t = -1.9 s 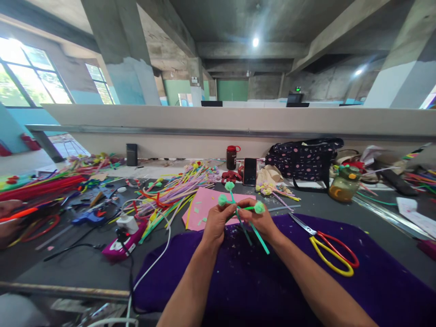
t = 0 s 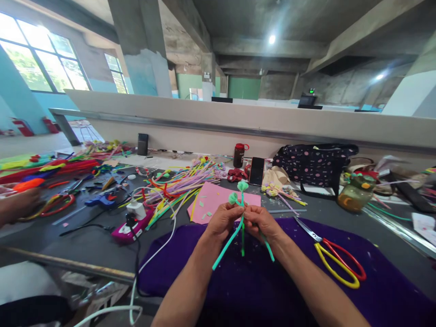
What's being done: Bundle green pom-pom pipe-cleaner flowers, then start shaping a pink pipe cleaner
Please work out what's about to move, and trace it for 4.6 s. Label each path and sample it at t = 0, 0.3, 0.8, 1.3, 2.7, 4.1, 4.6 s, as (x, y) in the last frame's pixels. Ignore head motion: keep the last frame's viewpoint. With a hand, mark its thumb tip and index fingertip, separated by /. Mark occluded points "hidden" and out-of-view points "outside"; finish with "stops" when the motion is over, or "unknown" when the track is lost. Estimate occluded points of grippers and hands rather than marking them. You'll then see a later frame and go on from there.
right hand: (244, 213)/(248, 219) (247, 212)/(248, 218) (248, 207)/(251, 214) (248, 210)/(245, 212) (248, 210)/(248, 215) (245, 212)/(249, 218) (254, 201)/(252, 208)

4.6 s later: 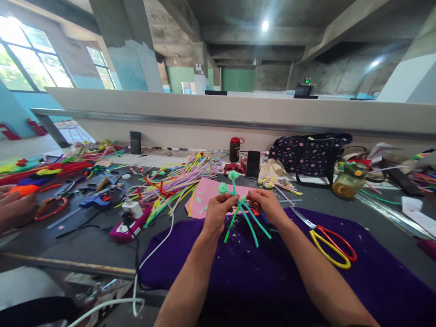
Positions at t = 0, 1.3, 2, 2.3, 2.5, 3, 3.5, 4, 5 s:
left hand: (238, 198)/(238, 200) (232, 194)/(234, 197) (227, 192)/(225, 192) (231, 193)/(229, 194) (233, 194)/(231, 195) (237, 190)/(235, 191) (241, 195)/(239, 197) (241, 195)/(236, 197) (241, 198)/(239, 196)
right hand: (249, 194)/(247, 201) (253, 203)/(253, 204) (253, 216)/(253, 217) (248, 210)/(247, 212) (248, 208)/(247, 210) (242, 194)/(243, 197) (245, 192)/(246, 192) (244, 193)/(245, 195) (243, 194)/(244, 199)

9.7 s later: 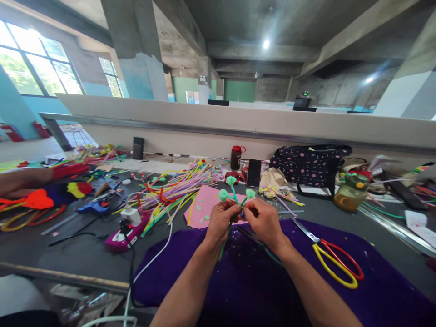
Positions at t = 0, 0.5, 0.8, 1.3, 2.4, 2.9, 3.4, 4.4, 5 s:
bunch of green pom-pom pipe-cleaner flowers: (238, 204) (235, 199) (231, 197) (240, 205) (242, 207) (250, 197) (243, 201) (243, 201) (241, 203)
left hand: (241, 206)/(236, 210) (239, 205)/(236, 207) (237, 203)/(234, 204) (244, 208)/(241, 208) (244, 210)/(242, 209) (248, 210)/(250, 207) (243, 206)/(243, 206) stops
right hand: (247, 209)/(245, 213) (240, 216)/(238, 219) (237, 216)/(235, 216) (245, 209)/(244, 212) (248, 209)/(247, 212) (254, 199)/(253, 202) (250, 203)/(248, 206) (248, 204)/(250, 209) (247, 207)/(249, 211)

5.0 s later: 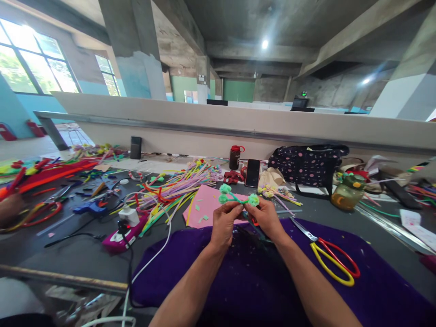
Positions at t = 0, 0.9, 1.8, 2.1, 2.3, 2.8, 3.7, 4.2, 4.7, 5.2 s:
bunch of green pom-pom pipe-cleaner flowers: (240, 203) (239, 205) (241, 206) (240, 206) (240, 207) (236, 204) (226, 197) (234, 200) (248, 214) (248, 213)
left hand: (242, 206)/(243, 206) (241, 204)/(239, 208) (243, 208)/(241, 210) (241, 206)/(236, 211) (241, 207)/(237, 211) (238, 204)/(234, 207) (228, 197)/(225, 199) (232, 204)/(231, 203) (248, 221)/(247, 220) (249, 217)/(245, 219)
right hand: (246, 206)/(247, 210) (244, 209)/(244, 211) (245, 208)/(248, 210) (247, 210)/(244, 206) (246, 215)/(243, 211) (243, 210)/(242, 212) (238, 212)/(235, 212) (239, 219)/(236, 221) (255, 205)/(255, 210) (262, 197)/(260, 195)

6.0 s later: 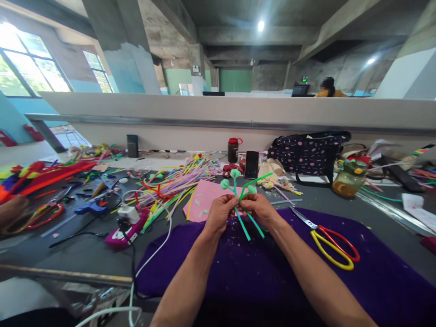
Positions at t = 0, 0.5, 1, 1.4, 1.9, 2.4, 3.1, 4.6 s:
right hand: (241, 204)/(240, 203) (241, 201)/(243, 203) (242, 201)/(240, 203) (239, 201)/(239, 204) (247, 196)/(243, 192) (245, 199)/(240, 195) (240, 203)/(235, 198) (244, 197)/(242, 197)

